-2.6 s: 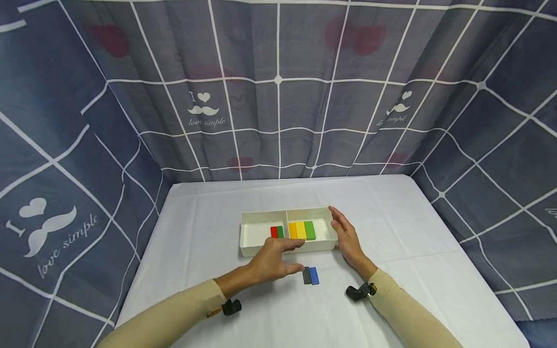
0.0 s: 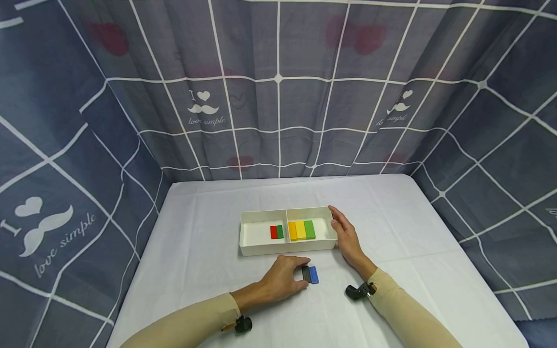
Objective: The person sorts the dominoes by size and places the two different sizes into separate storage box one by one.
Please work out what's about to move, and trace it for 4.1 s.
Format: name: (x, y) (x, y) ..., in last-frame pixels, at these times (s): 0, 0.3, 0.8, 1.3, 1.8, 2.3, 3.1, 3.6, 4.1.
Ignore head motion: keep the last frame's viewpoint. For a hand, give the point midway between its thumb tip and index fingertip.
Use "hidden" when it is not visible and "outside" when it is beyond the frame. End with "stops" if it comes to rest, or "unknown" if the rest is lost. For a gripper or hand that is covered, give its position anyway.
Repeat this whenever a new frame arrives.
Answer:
black domino: (306, 275) (306, 275) (306, 275) (306, 274) (305, 273) (302, 268) (300, 259) (297, 251) (288, 238)
left hand: (308, 275) (308, 276) (308, 276) (308, 275) (308, 275) (305, 270) (302, 261) (298, 253) (289, 240)

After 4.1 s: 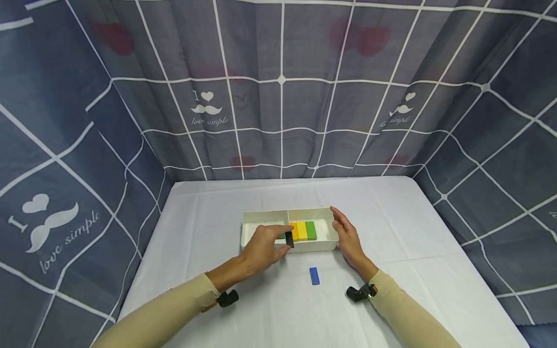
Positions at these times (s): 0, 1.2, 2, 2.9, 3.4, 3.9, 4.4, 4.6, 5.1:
black domino: (289, 239) (271, 227) (267, 228) stops
left hand: (290, 240) (272, 228) (268, 229) (269, 232) (269, 232) (269, 233) (270, 233) (271, 231) (279, 230)

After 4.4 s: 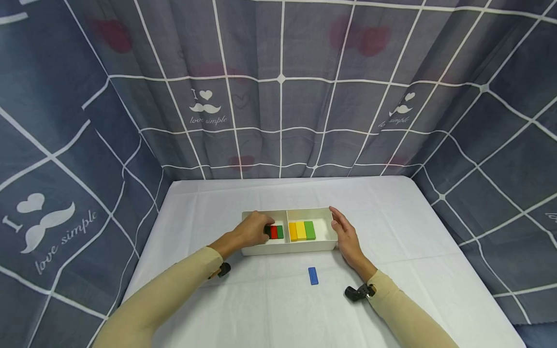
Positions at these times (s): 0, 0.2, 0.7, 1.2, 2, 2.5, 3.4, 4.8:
left hand: (268, 232) (269, 231) (278, 230) (287, 231) (300, 238) (306, 244) (312, 255) (315, 275)

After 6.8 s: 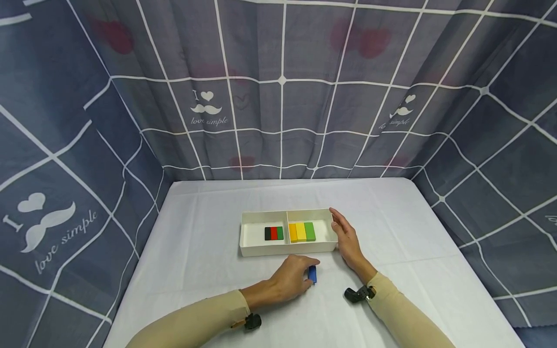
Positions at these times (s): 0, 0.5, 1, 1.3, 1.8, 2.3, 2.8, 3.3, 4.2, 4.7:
blue domino: (312, 275) (310, 268) (304, 258) (299, 251) (287, 238) (272, 230) (262, 227) (259, 229) (261, 234) (263, 234)
left hand: (315, 275) (312, 269) (307, 260) (301, 253) (288, 240) (273, 230) (263, 228) (260, 230) (261, 234) (262, 235)

